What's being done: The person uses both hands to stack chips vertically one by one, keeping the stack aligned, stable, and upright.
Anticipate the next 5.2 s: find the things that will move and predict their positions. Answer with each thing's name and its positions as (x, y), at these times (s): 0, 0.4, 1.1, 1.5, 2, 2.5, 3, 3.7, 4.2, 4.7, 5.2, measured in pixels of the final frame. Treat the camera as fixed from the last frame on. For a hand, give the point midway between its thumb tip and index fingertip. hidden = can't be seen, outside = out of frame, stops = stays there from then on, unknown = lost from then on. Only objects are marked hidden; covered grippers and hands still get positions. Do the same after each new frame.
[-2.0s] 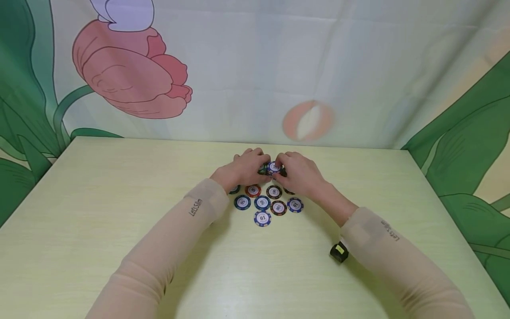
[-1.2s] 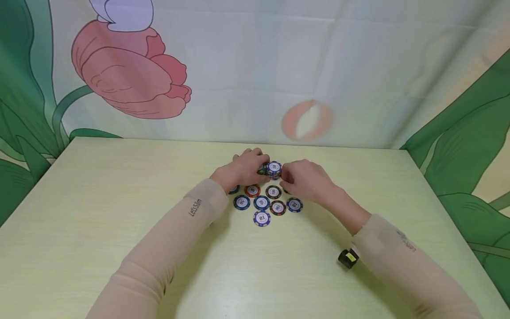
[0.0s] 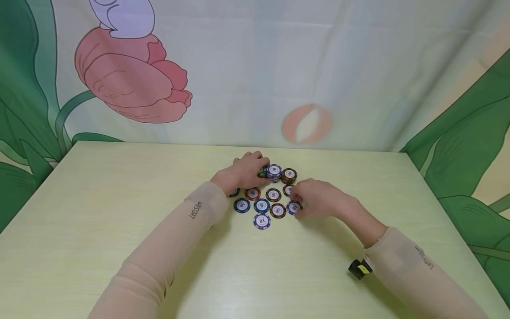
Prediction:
purple poker chip: (294, 208) (294, 209) (287, 184) (282, 177) (279, 173) (276, 171) stops
right hand: (285, 205) (286, 205) (279, 184) (274, 177) (272, 173) (274, 174) (271, 172) (269, 172) (269, 171) (264, 197) (260, 215)

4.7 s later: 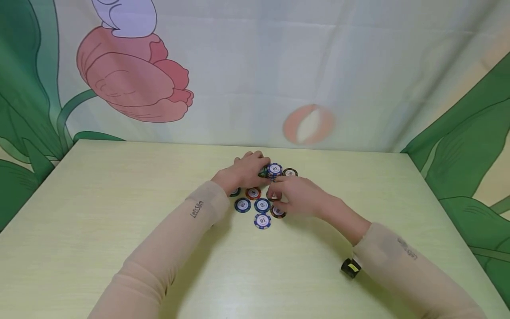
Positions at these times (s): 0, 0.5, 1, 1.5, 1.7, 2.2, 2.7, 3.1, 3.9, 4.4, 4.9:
purple poker chip: (262, 221) (264, 224) (266, 226) (267, 227) (267, 225) (273, 204) (280, 179) (280, 173) (277, 169) stops
right hand: (265, 197) (260, 215) (261, 219) (263, 220) (264, 218) (268, 200) (273, 178) (273, 174) (272, 170) stops

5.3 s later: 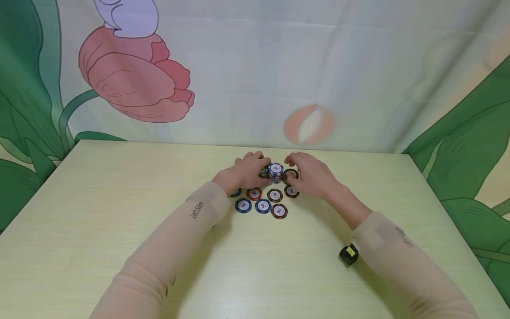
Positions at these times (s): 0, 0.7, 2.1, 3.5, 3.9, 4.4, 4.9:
left hand: (265, 171) (263, 172) (269, 192) (279, 197) (282, 197) (280, 198) (283, 189)
right hand: (279, 168) (285, 175) stops

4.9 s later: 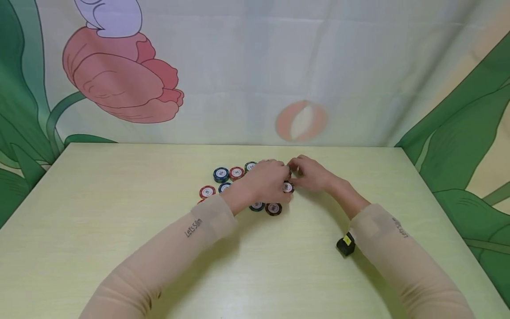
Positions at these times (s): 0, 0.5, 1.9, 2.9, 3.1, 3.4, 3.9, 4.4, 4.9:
dark brown poker chip: (288, 187) (285, 173) stops
dark brown poker chip: (273, 208) (273, 208) (273, 208) (273, 208) (273, 208) (275, 208) (278, 207) (282, 204) (284, 204)
left hand: (276, 186) (274, 175) (271, 174) (276, 171) (271, 184) (266, 200) (271, 200) stops

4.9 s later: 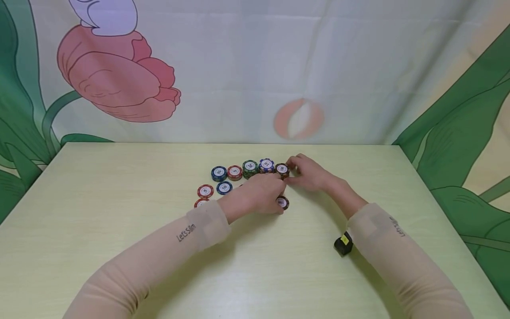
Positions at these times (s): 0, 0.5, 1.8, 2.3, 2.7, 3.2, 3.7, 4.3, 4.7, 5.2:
dark brown poker chip: (282, 203) (285, 203) (283, 174) (282, 171) stops
left hand: (271, 201) (270, 200) (272, 177) (273, 173) (273, 173) (273, 171) (273, 171) (273, 178) (262, 184) (263, 187)

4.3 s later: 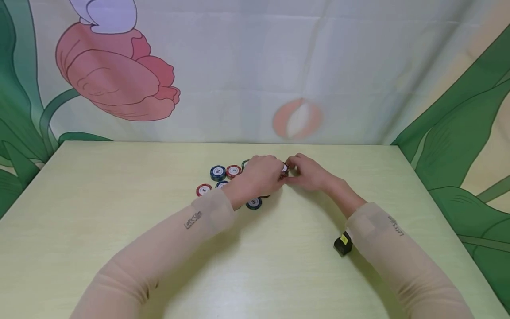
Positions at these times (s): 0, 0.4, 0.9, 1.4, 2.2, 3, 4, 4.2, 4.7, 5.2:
dark brown poker chip: (267, 191) (269, 191) (272, 190) (273, 190) (277, 192) (283, 177) (281, 171) stops
left hand: (272, 177) (261, 183) (262, 187) (261, 189) (265, 191) (273, 178) (273, 173) stops

